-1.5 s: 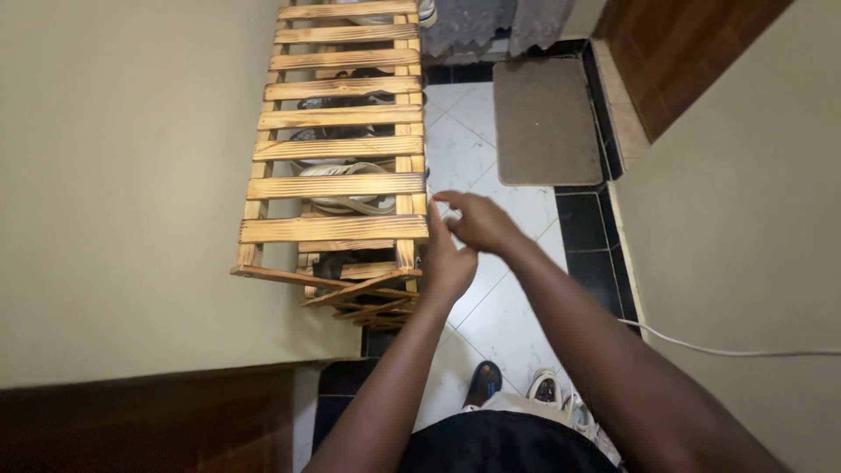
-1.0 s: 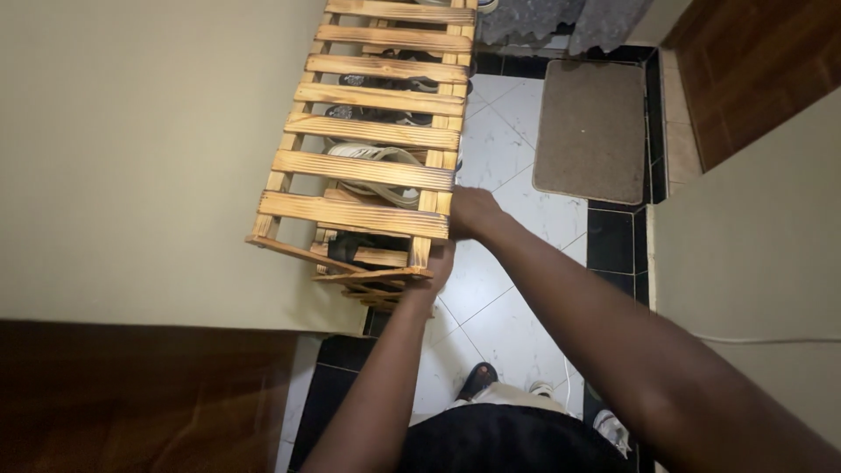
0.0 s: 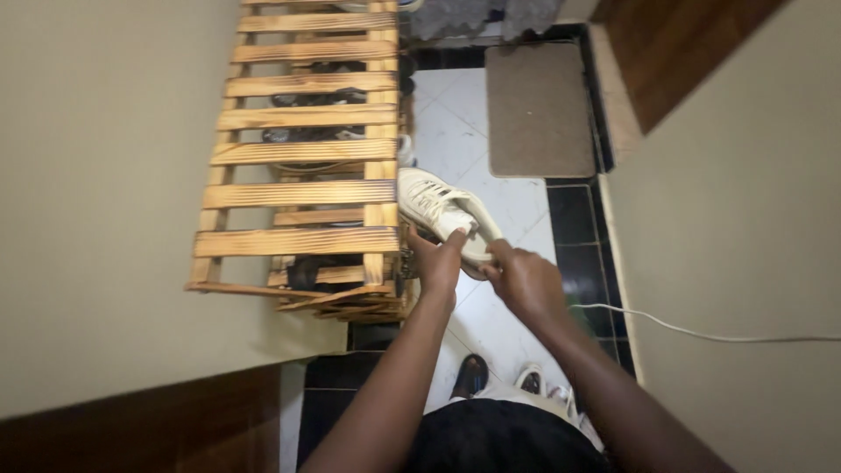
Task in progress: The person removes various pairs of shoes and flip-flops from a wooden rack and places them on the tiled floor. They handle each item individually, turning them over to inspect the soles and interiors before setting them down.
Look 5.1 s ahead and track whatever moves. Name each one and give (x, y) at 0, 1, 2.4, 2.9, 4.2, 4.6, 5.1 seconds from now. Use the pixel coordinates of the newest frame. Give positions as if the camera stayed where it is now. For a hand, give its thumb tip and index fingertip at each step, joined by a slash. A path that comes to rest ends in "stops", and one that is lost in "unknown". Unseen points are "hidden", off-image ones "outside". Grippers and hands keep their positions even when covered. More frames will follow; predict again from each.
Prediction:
cream sneaker with brown trim: (448, 215) (480, 366) outside outside outside outside outside
left hand: (460, 234)/(413, 225) (481, 361)/(487, 300) outside outside outside outside outside
right hand: (483, 269)/(491, 252) (468, 411)/(516, 389) outside outside outside outside outside

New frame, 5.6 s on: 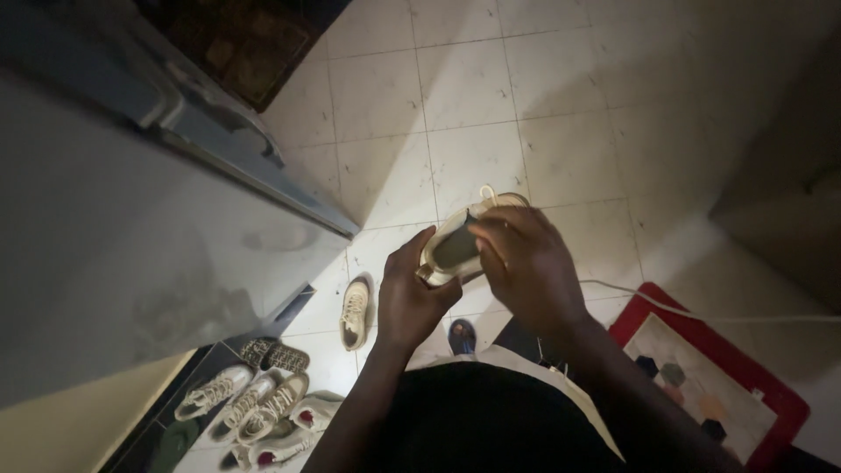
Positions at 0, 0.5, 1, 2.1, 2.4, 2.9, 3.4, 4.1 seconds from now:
cream sneaker with brown trim: (467, 242) (433, 173) (415, 148) (475, 176) (480, 174) stops
left hand: (457, 281)/(430, 229) (423, 200)/(401, 163) (409, 164)/(395, 137) (455, 182)/(449, 179) (466, 177)/(455, 177) (446, 140)/(436, 147) (384, 117)/(361, 110) (315, 313)/(287, 305)
right hand: (478, 244)/(474, 226) (456, 167)/(470, 149) (430, 147)/(443, 132) (483, 192)/(485, 190) (479, 191)/(483, 188) (441, 166)/(436, 147) (378, 122)/(372, 113) (306, 294)/(291, 294)

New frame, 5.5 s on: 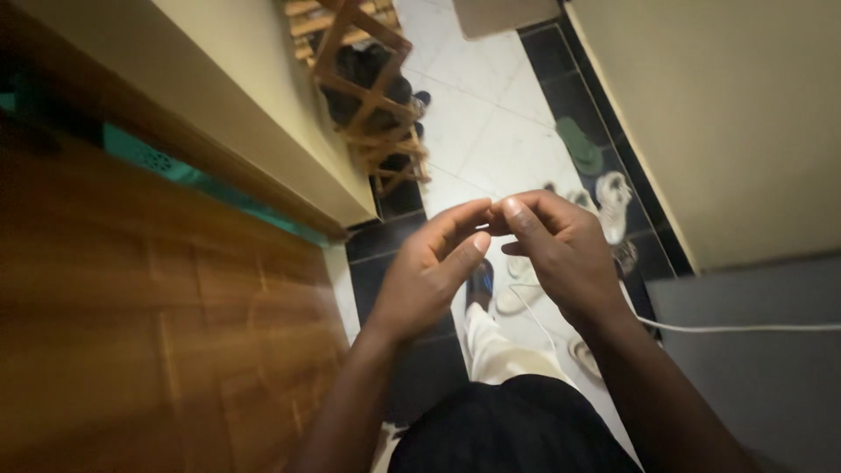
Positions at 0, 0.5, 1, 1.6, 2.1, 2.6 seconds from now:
left hand: (483, 239)/(492, 206) (433, 20)/outside outside outside outside outside
right hand: (510, 203)/(492, 211) outside/(447, 3) outside outside outside outside

